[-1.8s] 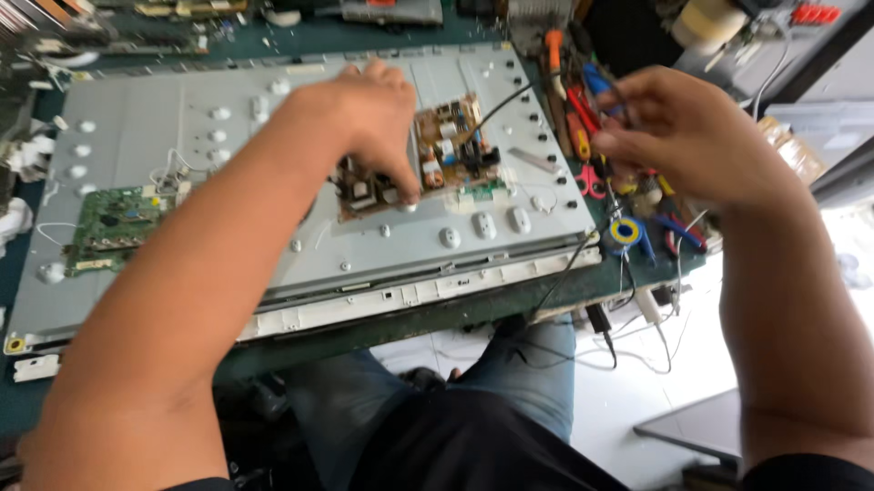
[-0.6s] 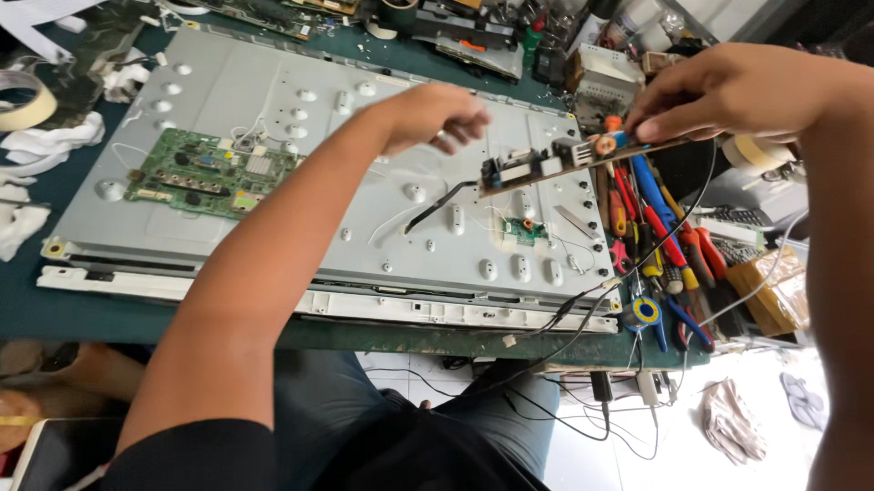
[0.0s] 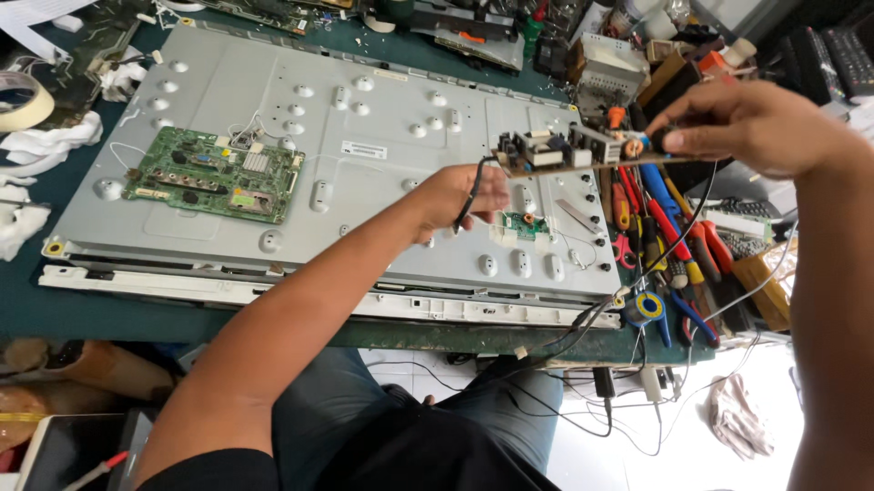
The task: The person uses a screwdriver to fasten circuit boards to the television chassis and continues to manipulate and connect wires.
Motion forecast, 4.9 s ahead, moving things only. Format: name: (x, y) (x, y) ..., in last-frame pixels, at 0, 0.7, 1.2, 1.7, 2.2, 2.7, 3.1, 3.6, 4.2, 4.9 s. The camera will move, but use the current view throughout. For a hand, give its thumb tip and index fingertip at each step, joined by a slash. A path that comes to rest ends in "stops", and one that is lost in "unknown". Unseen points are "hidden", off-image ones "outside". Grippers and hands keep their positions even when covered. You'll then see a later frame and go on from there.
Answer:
brown power supply circuit board: (580, 150) (569, 191) (543, 175) (494, 169) (470, 162) (469, 165) stops
short black cable with white connector: (474, 188) (469, 223) (456, 209) (422, 166) (407, 146) stops
black power cord: (690, 225) (660, 267) (626, 259) (595, 252) (581, 266) (586, 270) (587, 270) (587, 270) (584, 262) (583, 270)
left hand: (509, 211)/(508, 196) (444, 177)/(448, 175) (431, 224)/(446, 224) (411, 178)/(413, 185) (393, 155)/(398, 160) (389, 153)/(396, 158) (395, 152)/(398, 159) (395, 151)/(399, 156) (390, 163)/(387, 162) (383, 158)/(388, 156)
right hand: (673, 152)/(656, 148) (650, 209)/(636, 187) (615, 192)/(606, 173) (556, 183)/(552, 165) (524, 189)/(521, 170) (518, 197)/(522, 177) (518, 200)/(523, 178) (517, 200)/(520, 178) (548, 207)/(547, 190) (537, 201)/(535, 192)

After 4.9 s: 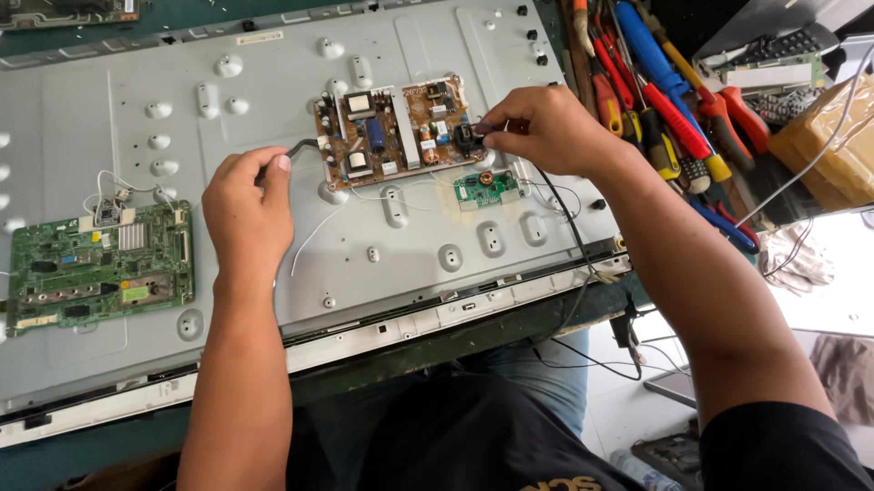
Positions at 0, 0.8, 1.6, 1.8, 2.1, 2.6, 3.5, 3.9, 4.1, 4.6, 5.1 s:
short black cable with white connector: (296, 147) (290, 148) (298, 145) (300, 145) (296, 153) (280, 175) stops
thin white wire: (328, 218) (328, 218) (328, 218) (328, 218) (328, 218) (411, 209) (386, 221) (387, 223) (358, 228) (358, 228) (377, 230)
black power cord: (568, 218) (563, 224) (569, 219) (566, 211) (571, 224) (495, 131) stops
left hand: (278, 170)/(286, 160) (275, 165)/(284, 155) (281, 161)/(295, 152) (284, 167)/(292, 156) (284, 179)/(289, 160) (385, 248)/(397, 233) (354, 252)/(357, 247) (337, 257)/(334, 238) (279, 271)/(282, 257) (343, 262)/(326, 240) (327, 258)/(326, 259)
right hand: (490, 148)/(484, 135) (489, 134)/(486, 125) (494, 140)/(494, 132) (494, 141)/(494, 131) (489, 141)/(489, 134) (447, 198)/(432, 179) (461, 174)/(442, 189) (465, 211)/(450, 203) (586, 218)/(579, 201) (629, 338)/(631, 328) (605, 342)/(606, 329)

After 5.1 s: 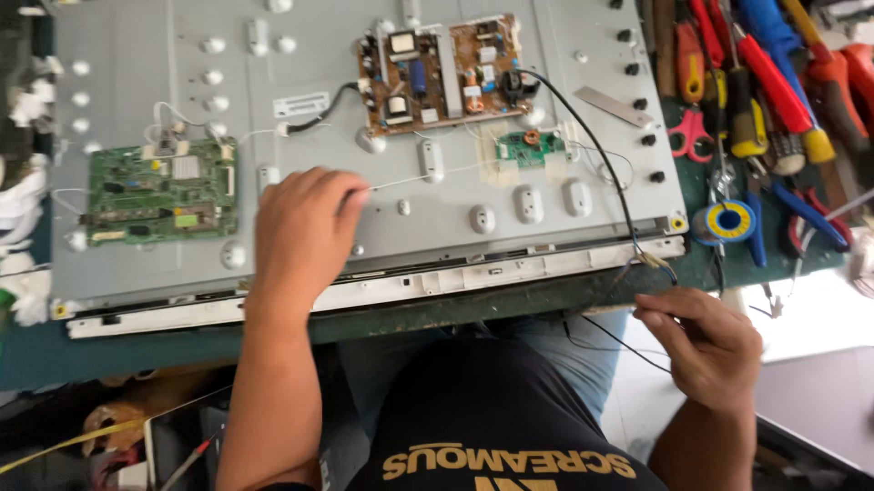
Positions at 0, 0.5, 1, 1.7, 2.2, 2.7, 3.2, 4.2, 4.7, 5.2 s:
orange-handled soldering iron: outside outside outside outside outside outside outside hidden hidden (842, 239)
thin white wire: (417, 179) (402, 192) (377, 204) (392, 205) (456, 161) (517, 119) (514, 112) (376, 182) (358, 190) (342, 198)
left hand: (364, 201)/(364, 202) (323, 244)/(323, 237) (310, 244)/(315, 239) (305, 247)/(308, 242) (508, 135)/(521, 106) (513, 138)/(510, 132) (507, 127)/(505, 130) (515, 126)/(517, 117) (489, 130)/(496, 119) (509, 135)/(517, 127)
right hand: (642, 322)/(645, 309) (514, 161)/(519, 146) (499, 180)/(490, 167) (521, 151)/(522, 140) (543, 125)/(535, 114) (555, 117)/(555, 105) outside outside unknown

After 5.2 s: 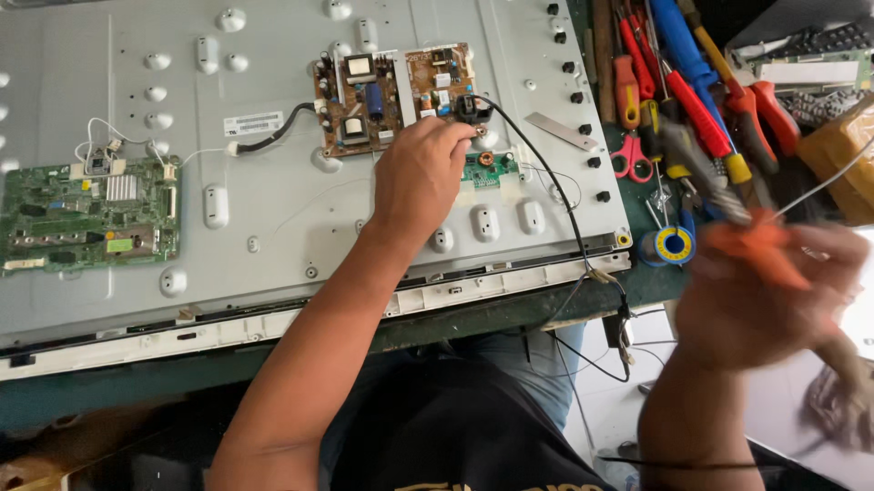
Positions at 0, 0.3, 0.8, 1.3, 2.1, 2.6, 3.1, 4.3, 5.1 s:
orange-handled soldering iron: (758, 245) (652, 148) (602, 116) (608, 85) (582, 160) stops
right hand: (822, 299)/(825, 271) (706, 150)/(639, 141) (641, 114)/(609, 112) (643, 100)/(616, 94) (574, 161)/(574, 155) stops

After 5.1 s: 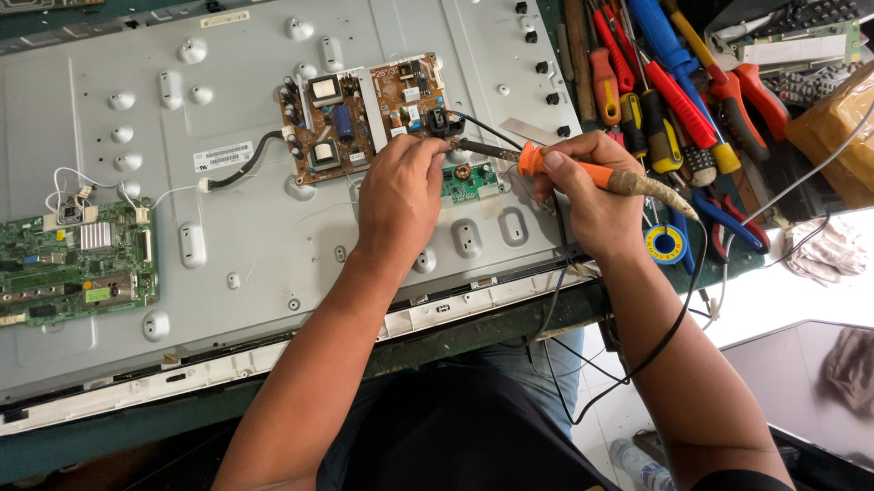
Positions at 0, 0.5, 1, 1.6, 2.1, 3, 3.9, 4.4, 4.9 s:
orange-handled soldering iron: (557, 165) (556, 164) (556, 165) (563, 164) (566, 167) (572, 169) outside (536, 425) (541, 448)
thin white wire: (280, 237) (279, 238) (279, 238) (279, 238) (283, 236) (291, 229) (242, 292) hidden hidden
left hand: (440, 164)/(445, 156) (440, 163)/(445, 155) (440, 163)/(445, 154) (440, 162)/(445, 155) (441, 162)/(445, 154) (438, 168)/(439, 152) (322, 442)/(322, 435) outside/(401, 463) (394, 442)/(381, 417)
right hand: (550, 162)/(547, 162) (549, 161)/(546, 161) (549, 162)/(546, 162) (555, 157)/(550, 159) (556, 157)/(553, 160) (568, 161)/(563, 162) outside/(546, 477) (548, 430)/(538, 419) (541, 468)/(549, 444)

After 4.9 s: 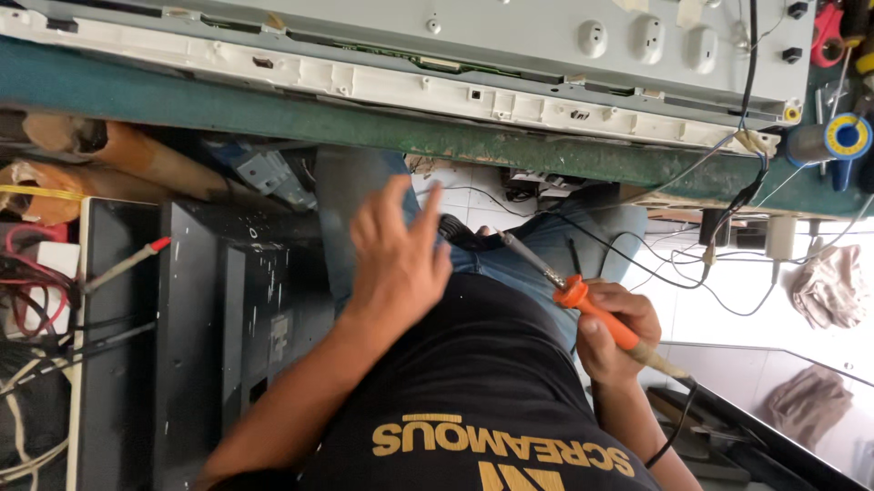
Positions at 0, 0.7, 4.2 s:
orange-handled soldering iron: (594, 311) (566, 313) outside
left hand: (449, 254)/(452, 219) (446, 263)/(489, 227) unknown
right hand: (588, 327)/(602, 310) (558, 336)/(558, 334) outside

